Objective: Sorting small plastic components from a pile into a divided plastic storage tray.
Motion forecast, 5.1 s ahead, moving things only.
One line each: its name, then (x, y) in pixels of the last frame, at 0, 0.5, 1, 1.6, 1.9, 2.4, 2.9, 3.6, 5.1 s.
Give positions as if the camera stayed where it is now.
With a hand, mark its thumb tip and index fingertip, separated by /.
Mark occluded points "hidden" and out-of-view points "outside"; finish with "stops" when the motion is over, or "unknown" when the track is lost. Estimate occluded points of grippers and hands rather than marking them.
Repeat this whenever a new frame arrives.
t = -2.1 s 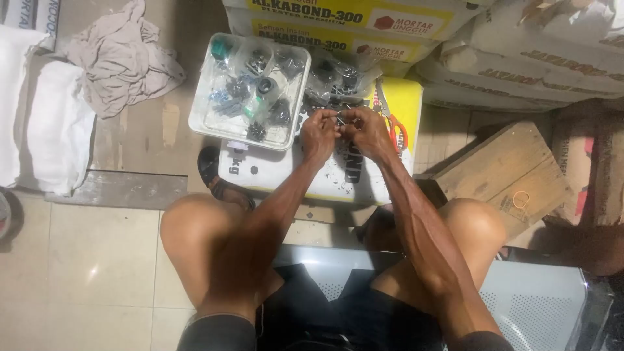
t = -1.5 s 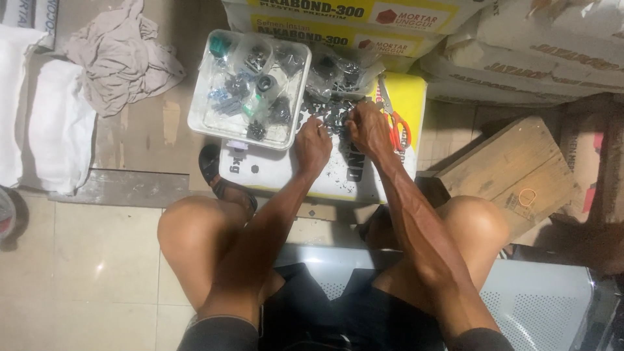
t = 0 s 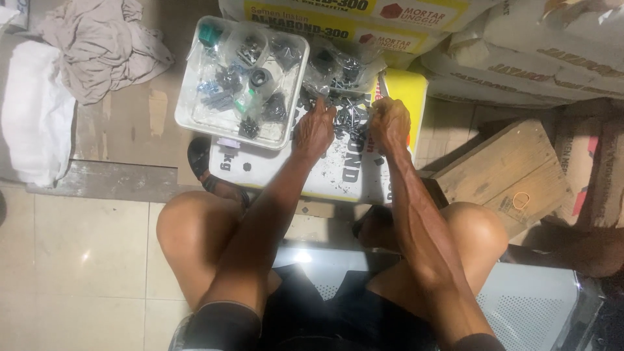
thin metal pin with small black plastic pieces: hidden hidden hidden hidden hidden (358, 111) (356, 111) (336, 128) hidden
left hand: (325, 121)/(328, 128) (321, 123)/(322, 121) (319, 128)/(325, 120) (314, 135)/(317, 129) (315, 133)/(316, 128) (323, 126)/(325, 126) (336, 143)/(325, 145) (332, 128)/(333, 135) (319, 130)/(321, 128)
right hand: (379, 110)/(372, 108) (363, 121)/(372, 121) (367, 120)/(366, 120) (359, 133)/(358, 132) (359, 125)/(359, 127) (362, 115)/(362, 122) (363, 120)/(362, 124) (343, 135)/(340, 127) (345, 131)/(347, 128)

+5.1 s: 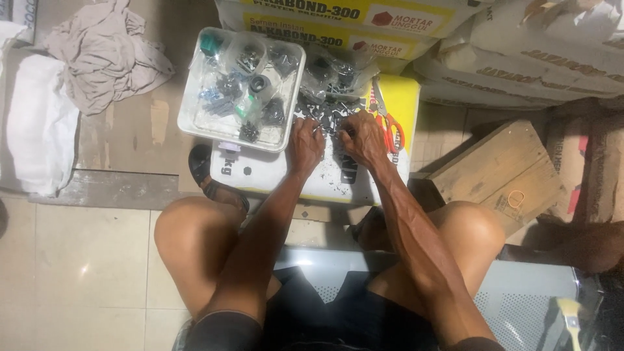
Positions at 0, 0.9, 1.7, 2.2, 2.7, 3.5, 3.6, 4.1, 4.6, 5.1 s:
left hand: (316, 132)/(318, 130) (317, 133)/(317, 133) (315, 134)/(318, 132) (315, 132)/(317, 128) (326, 129)/(328, 128) (326, 182)/(325, 182) (338, 192)/(337, 194) (340, 202)/(333, 199) (341, 207)/(333, 204) (331, 194)/(327, 198)
right hand: (341, 133)/(343, 130) (342, 132)/(341, 128) (361, 118)/(359, 114) (364, 118)/(361, 114) (366, 116)/(363, 112) (388, 151)/(377, 131) (382, 153)/(373, 134) (322, 123)/(323, 128) (325, 124)/(329, 121) (327, 131)/(330, 118)

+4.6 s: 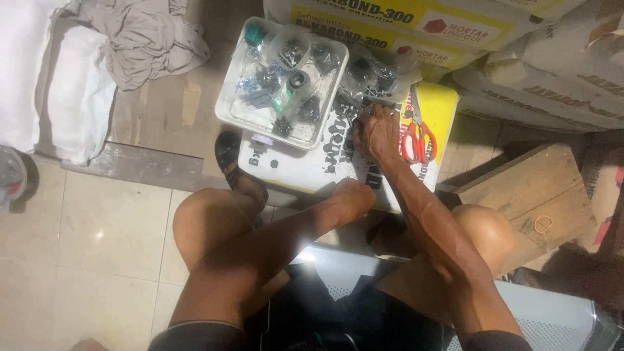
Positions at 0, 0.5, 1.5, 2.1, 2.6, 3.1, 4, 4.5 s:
left hand: (363, 212)/(355, 208) (356, 199)/(352, 203) (360, 131)/(361, 129) (363, 142)/(364, 139) (362, 140)/(365, 139) (362, 136)/(365, 136) (378, 117)/(377, 114) (380, 126)/(378, 125)
right hand: (358, 128)/(361, 125) (358, 135)/(364, 123) (399, 112)/(393, 111) (390, 128)/(383, 121) (391, 134)/(389, 130) (391, 124)/(388, 124) (399, 112)/(395, 115) (393, 119)/(390, 122)

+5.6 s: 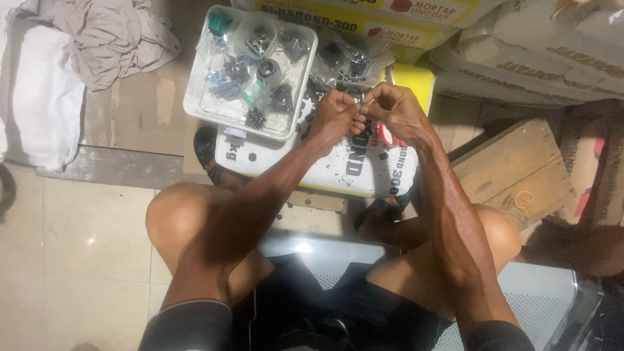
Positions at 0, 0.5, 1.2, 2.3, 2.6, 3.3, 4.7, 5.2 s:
thin metal pin with small black plastic pieces: (366, 103) (357, 106) (352, 101) hidden hidden (373, 105) hidden hidden
left hand: (355, 108)/(353, 103) (351, 109)/(355, 111) (328, 110)/(328, 118) (357, 106)/(357, 104) (357, 109)/(357, 107) (360, 108)/(366, 109) (345, 121)/(344, 120) (356, 105)/(356, 105)
right hand: (365, 108)/(362, 102) (357, 108)/(356, 107) (355, 110)/(352, 109) (377, 132)/(379, 131) (366, 138)/(369, 129) (382, 109)/(380, 96) (383, 143)/(384, 138) (376, 134)/(374, 131)

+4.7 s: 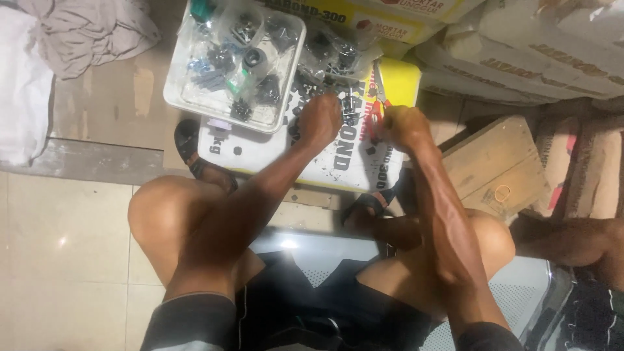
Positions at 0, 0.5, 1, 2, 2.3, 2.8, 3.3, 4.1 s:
thin metal pin with small black plastic pieces: hidden hidden hidden (374, 95) (367, 99) (367, 92) (368, 107) hidden
left hand: (337, 115)/(336, 114) (349, 98)/(349, 98) (352, 103)/(353, 104) (363, 99)/(366, 99) (354, 101)/(354, 106) (363, 87)/(358, 84) (363, 100)/(366, 102) (363, 106)/(364, 108)
right hand: (375, 138)/(376, 133) (367, 129)/(365, 126) (360, 129)/(357, 124) (387, 95)/(380, 94) (374, 100)/(372, 92) (370, 95)/(376, 94) (366, 119)/(365, 110) (388, 137)/(378, 131)

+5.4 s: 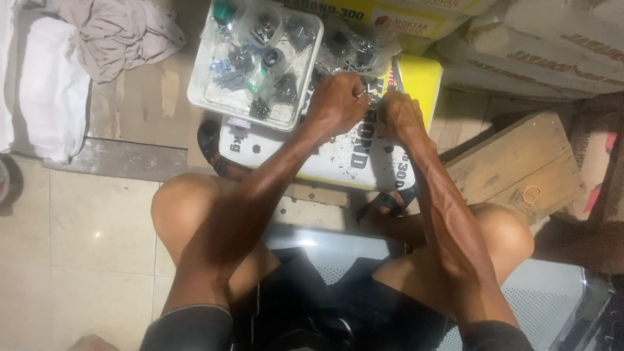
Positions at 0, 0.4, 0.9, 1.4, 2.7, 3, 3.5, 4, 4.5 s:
thin metal pin with small black plastic pieces: hidden (374, 83) (391, 86) (387, 99) hidden hidden (383, 95) (379, 103) (382, 103)
left hand: (363, 96)/(362, 104) (365, 98)/(365, 104) (370, 92)/(373, 91) (373, 107)/(376, 112) (355, 97)/(354, 100) (358, 100)/(359, 102) (364, 107)/(366, 114) (369, 108)/(370, 119) (378, 99)/(373, 102)
right hand: (379, 124)/(385, 114) (381, 89)/(380, 91) (394, 90)/(399, 80) (397, 109)/(391, 96) (386, 133)/(395, 126) (382, 120)/(384, 119) (387, 103)/(383, 88) (387, 109)/(380, 103) (384, 108)/(383, 100)

